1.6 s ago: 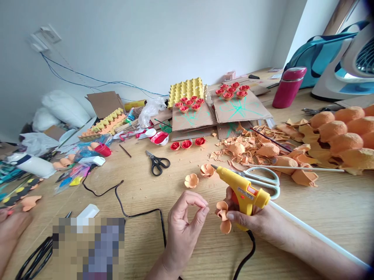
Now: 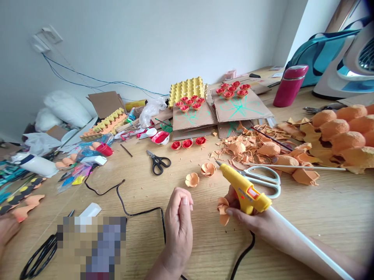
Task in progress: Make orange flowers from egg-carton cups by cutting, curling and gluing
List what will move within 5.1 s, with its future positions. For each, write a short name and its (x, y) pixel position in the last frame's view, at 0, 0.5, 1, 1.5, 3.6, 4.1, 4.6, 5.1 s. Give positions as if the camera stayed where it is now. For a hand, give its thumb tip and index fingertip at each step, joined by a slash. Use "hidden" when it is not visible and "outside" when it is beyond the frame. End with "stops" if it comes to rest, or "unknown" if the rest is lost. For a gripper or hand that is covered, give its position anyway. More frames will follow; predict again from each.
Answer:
yellow hot glue gun: (246, 192) (246, 187) (244, 190) (247, 192) hidden (251, 209) (250, 211) (251, 214)
orange egg-carton flower bud: (223, 211) (226, 212) (221, 214) (221, 213) (201, 198) stops
left hand: (184, 196)/(192, 212) (236, 238)/(225, 196) (228, 223)/(222, 211) (227, 222)/(223, 206) (202, 204)/(201, 191) (203, 204)/(201, 193) stops
right hand: (223, 208)/(229, 204) (229, 209)/(229, 200) (227, 214)/(227, 202) (225, 215)/(226, 203) unknown

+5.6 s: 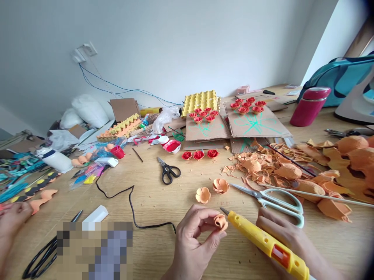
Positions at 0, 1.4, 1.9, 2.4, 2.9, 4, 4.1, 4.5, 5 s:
yellow hot glue gun: (266, 243) (262, 217) (263, 219) (264, 217) (263, 219) (266, 218) (266, 218) (277, 209) (263, 201)
orange egg-carton flower bud: (221, 222) (236, 240) (237, 242) (239, 244) (239, 245) (238, 242) (238, 242) (230, 237) (209, 215)
left hand: (223, 229)/(221, 218) (233, 244)/(239, 240) (233, 245)/(240, 245) (236, 246)/(243, 242) (236, 247)/(244, 246) (235, 246)/(243, 240) (235, 246)/(243, 239) (227, 237)/(234, 233) (212, 220)/(213, 215)
right hand: (256, 237)/(269, 252) (244, 241)/(246, 237) (245, 241)/(246, 237) (246, 240)/(245, 236) (245, 241)/(243, 240) (246, 244)/(243, 239) (246, 243)/(243, 239) (252, 218)/(260, 221) (242, 205)/(244, 211)

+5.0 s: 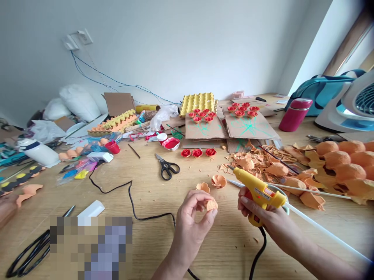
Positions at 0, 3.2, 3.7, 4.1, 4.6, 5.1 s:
yellow hot glue gun: (259, 192) hidden hidden hidden (250, 198) (271, 185)
orange egg-carton flower bud: (211, 205) hidden hidden hidden (254, 260) (233, 229)
right hand: (241, 196)/(241, 201) (255, 197)/(243, 179) (274, 161)/(265, 160) (275, 165)/(279, 170) (261, 226)/(233, 203) (257, 197)/(251, 194)

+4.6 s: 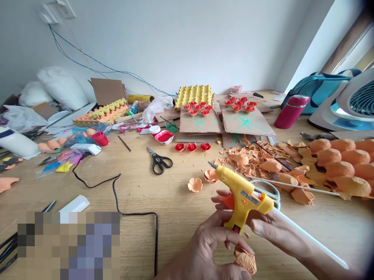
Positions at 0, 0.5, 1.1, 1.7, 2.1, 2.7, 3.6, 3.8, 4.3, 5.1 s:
yellow hot glue gun: (244, 196) (266, 183) (246, 199) stops
orange egg-carton flower bud: (245, 261) (225, 227) stops
left hand: outside/(260, 264) (230, 238)/(231, 225) (223, 225)/(227, 219) (223, 224)/(229, 219) (224, 225)/(228, 218) (226, 226)/(230, 220) (221, 223)/(229, 219) (220, 224)/(228, 221) (221, 223)/(230, 222) (221, 226)/(228, 224)
right hand: (255, 226)/(226, 201) (251, 194)/(245, 190) (231, 215)/(229, 217) (232, 216)/(229, 214) (232, 218)/(229, 215) (232, 218)/(230, 215) (232, 217)/(228, 214) (232, 218)/(228, 217) (232, 217)/(228, 216) (233, 221)/(228, 215)

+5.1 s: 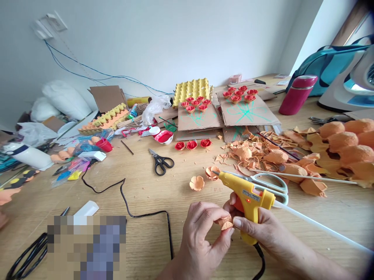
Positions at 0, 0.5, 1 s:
left hand: (223, 224)/(230, 223) (226, 228)/(229, 211) (229, 229)/(231, 214)
right hand: (234, 219)/(230, 213) (235, 209)/(229, 210) (234, 208)/(230, 219)

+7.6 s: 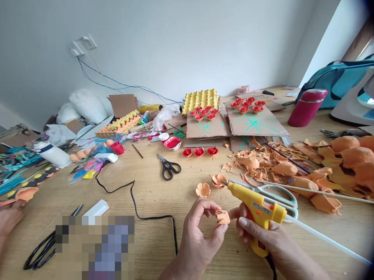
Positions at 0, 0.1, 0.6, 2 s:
orange egg-carton flower bud: (223, 218) (227, 222) (231, 226) (230, 228)
left hand: (220, 224)/(220, 217) (223, 227)/(225, 221) (226, 229)/(233, 225) (225, 230)/(233, 230)

